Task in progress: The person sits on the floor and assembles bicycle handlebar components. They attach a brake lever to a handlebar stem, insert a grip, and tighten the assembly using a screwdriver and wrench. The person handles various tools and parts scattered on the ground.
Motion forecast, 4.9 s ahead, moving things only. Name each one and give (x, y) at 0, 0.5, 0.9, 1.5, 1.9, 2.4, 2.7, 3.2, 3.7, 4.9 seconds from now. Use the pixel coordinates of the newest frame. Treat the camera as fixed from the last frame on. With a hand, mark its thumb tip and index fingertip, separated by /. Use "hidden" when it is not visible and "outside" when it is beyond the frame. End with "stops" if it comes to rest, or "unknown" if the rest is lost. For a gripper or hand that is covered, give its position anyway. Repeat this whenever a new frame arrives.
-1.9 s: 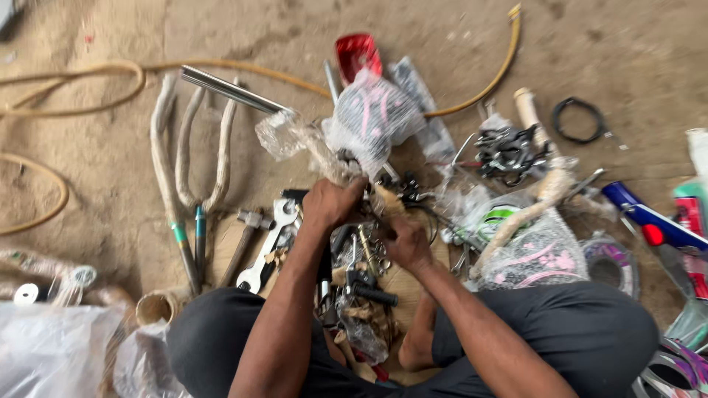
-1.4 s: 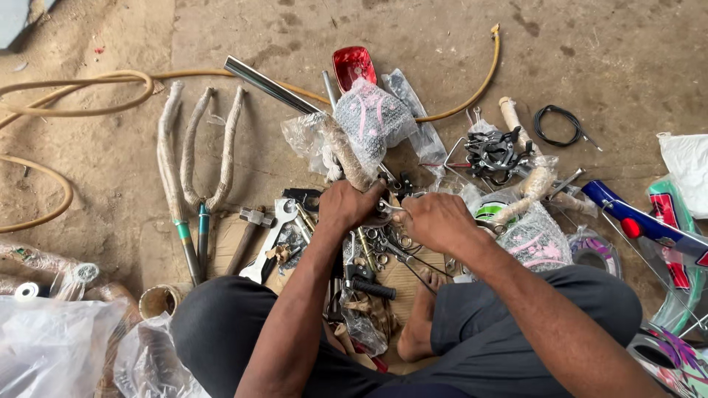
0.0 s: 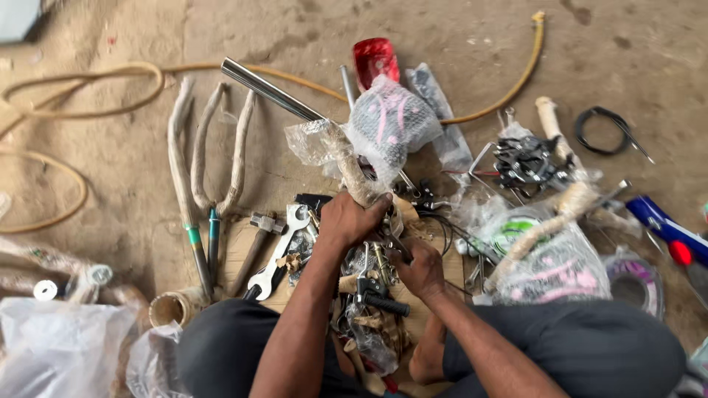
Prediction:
paper-wrapped chrome handlebar: (354, 180) (361, 176) (371, 185) (353, 195) (329, 209) (346, 204) (353, 184) (368, 189) (347, 199) (298, 196)
steel socket wrench: (399, 248) (405, 236) (410, 239) (419, 252) (386, 266) (399, 263) (406, 252) (412, 253) (401, 263) (388, 280)
left hand: (388, 198)/(371, 195) (395, 196)/(366, 213) (398, 203)/(381, 209) (387, 210)/(374, 215) (361, 217)/(349, 217) (375, 215)/(361, 216) (384, 202)/(365, 217) (399, 207)/(378, 212) (376, 212)/(361, 208) (318, 164)/(304, 154)
right hand: (383, 248)/(398, 248) (415, 236)/(434, 239) (413, 245)/(428, 239) (456, 266)/(448, 251) (422, 283)/(407, 271) (420, 278)/(414, 267) (410, 258)/(412, 246) (433, 252)/(434, 248) (444, 285)/(432, 265) (400, 280)/(395, 266)

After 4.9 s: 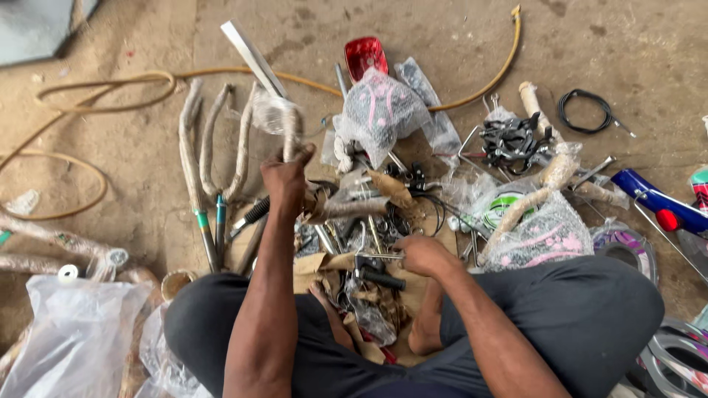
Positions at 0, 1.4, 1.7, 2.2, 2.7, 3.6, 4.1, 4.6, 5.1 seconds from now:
paper-wrapped chrome handlebar: (294, 177) (308, 184) (309, 184) (320, 183) (311, 182) (312, 182) (324, 186) (326, 190) (305, 180)
steel socket wrench: (382, 255) (403, 242) stops
black and silver brake lever: hidden hidden hidden hidden hidden (439, 141) (495, 119) (462, 162) (427, 144)
second black and silver brake lever: (415, 180) (403, 171) (403, 175) (447, 153) (391, 201) hidden hidden hidden hidden
left hand: (312, 146)/(299, 139) (360, 180)/(360, 179) (367, 176)/(364, 180) (380, 178)/(375, 176) (369, 173)/(365, 172) (372, 179)/(364, 178) (386, 190)/(385, 184) (392, 200)/(394, 195) (375, 190)/(372, 182)
right hand: (396, 260)/(391, 247) (388, 171)/(397, 166) (397, 176)/(404, 168) (457, 158)/(446, 161) (395, 200)/(387, 205) (450, 137)/(448, 126) (469, 126)/(468, 134) (439, 169)/(441, 186) (411, 152)/(421, 166)

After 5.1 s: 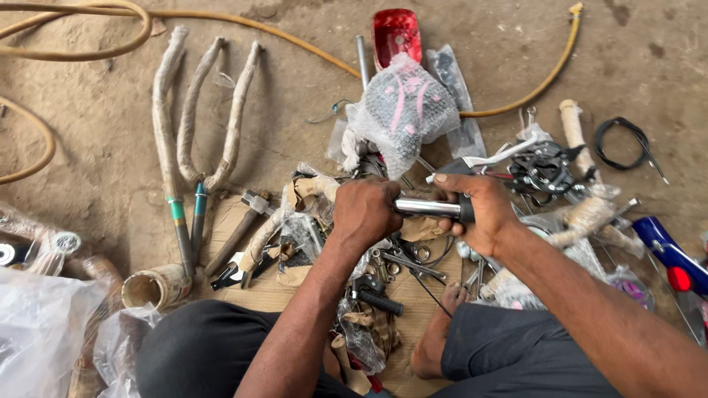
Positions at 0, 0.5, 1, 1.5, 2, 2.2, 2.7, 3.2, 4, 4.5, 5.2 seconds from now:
paper-wrapped chrome handlebar: (313, 187) (302, 179) (311, 187) (343, 210) hidden hidden hidden hidden (374, 264) stops
black and silver brake lever: (465, 171) (444, 172) (488, 128) (447, 179) (409, 119) (352, 112) (359, 101) (391, 196) (414, 187) (450, 187) (359, 179)
left hand: (394, 210)/(391, 201) (381, 198)/(381, 193) (403, 214)/(392, 196) (435, 255)/(434, 255) (396, 139)/(396, 120) (341, 94)/(348, 108) (322, 71)/(359, 97) (380, 147)/(405, 148) (416, 216)/(415, 206) (450, 224)/(450, 218) (345, 192)/(345, 182)
right hand: (444, 177)/(452, 194) (423, 192)/(425, 184) (444, 139)/(453, 135) (432, 198)/(440, 189) (400, 139)/(416, 119) (360, 139)/(366, 125) (368, 110)/(368, 95) (415, 214)/(407, 183) (421, 220)/(427, 191) (452, 235)/(466, 198) (362, 270)/(359, 258)

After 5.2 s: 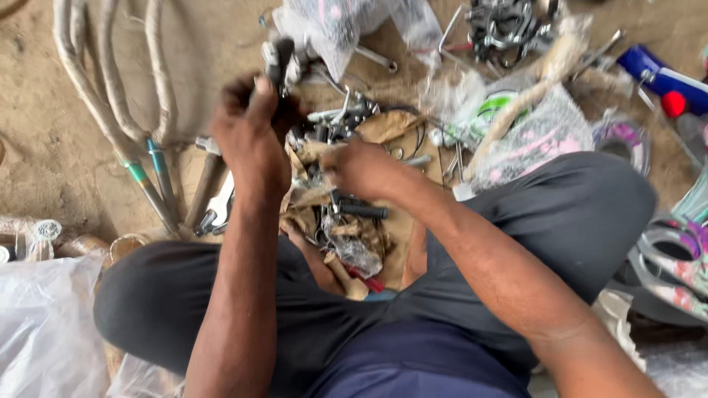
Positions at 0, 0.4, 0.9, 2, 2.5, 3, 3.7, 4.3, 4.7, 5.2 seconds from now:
black and silver brake lever: (277, 64) (279, 72) (255, 48) (320, 38) (300, 26) (296, 18) (318, 91) hidden hidden hidden
red screwdriver: (368, 281) (368, 281) (347, 262) (428, 132) (392, 116) (379, 124) (412, 89) (441, 105) (415, 120) (394, 160)
left hand: (264, 80)/(265, 73) (257, 89)/(269, 84) (235, 71)/(245, 66) (292, 44)/(304, 37) (269, 43)/(288, 35) (273, 42)/(289, 32) (310, 56)/(331, 66) (221, 32)/(248, 56) (351, 118)/(342, 132) (360, 136)/(348, 152)
right hand: (334, 180)/(329, 170) (355, 252)/(352, 249) (362, 280)/(369, 270) (449, 168)/(454, 122) (426, 161)/(432, 117) (425, 156)/(415, 128) (434, 134)/(423, 101) (434, 133)/(431, 98) (437, 140)/(432, 105) (408, 168)/(408, 162)

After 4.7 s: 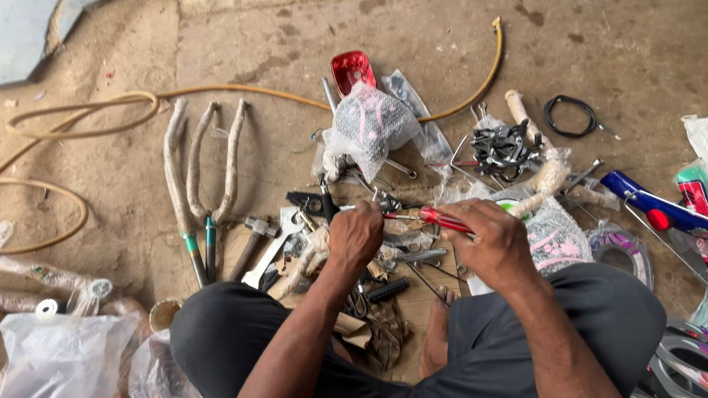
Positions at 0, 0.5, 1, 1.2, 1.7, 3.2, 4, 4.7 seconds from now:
black and silver brake lever: hidden hidden hidden (346, 178) (316, 143) (314, 142) (316, 144) (325, 157)
red screwdriver: (429, 217) (410, 246) (454, 204) (433, 181) (419, 159) (397, 210) (400, 214) (401, 227)
left hand: (373, 213)/(365, 223) (379, 228)/(368, 241) (396, 217)/(386, 200) (326, 163)/(343, 180) (294, 151)/(309, 157) (295, 147)/(305, 153) (297, 146)/(306, 157) (312, 155)/(315, 169)
right hand: (446, 234)/(441, 206) (422, 257)/(421, 252) (456, 216)/(463, 213) (444, 179)/(448, 171) (423, 167)/(424, 156) (406, 234)/(409, 209) (423, 224)/(411, 210) (413, 242)/(411, 219)

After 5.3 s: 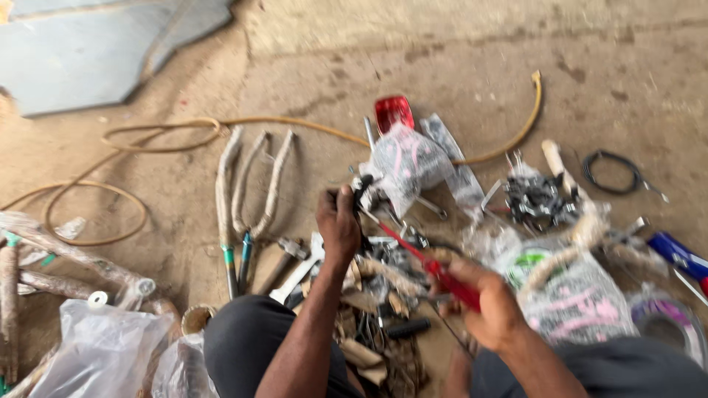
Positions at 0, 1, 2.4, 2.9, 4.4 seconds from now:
paper-wrapped chrome handlebar: (371, 266) (371, 266) (363, 271) (334, 235) (319, 240)
black and silver brake lever: (361, 190) (367, 183) (491, 227) (466, 220) (398, 220)
red screwdriver: (429, 265) (436, 254) (457, 271) stops
left hand: (345, 188)/(348, 201) (353, 184)/(354, 194) (435, 308)/(436, 300) (389, 241)/(392, 242) (380, 224)/(372, 213)
right hand: (446, 274)/(434, 266) (464, 260)/(459, 246) (472, 237)/(475, 221) (442, 234)/(440, 219) (388, 246)/(407, 236)

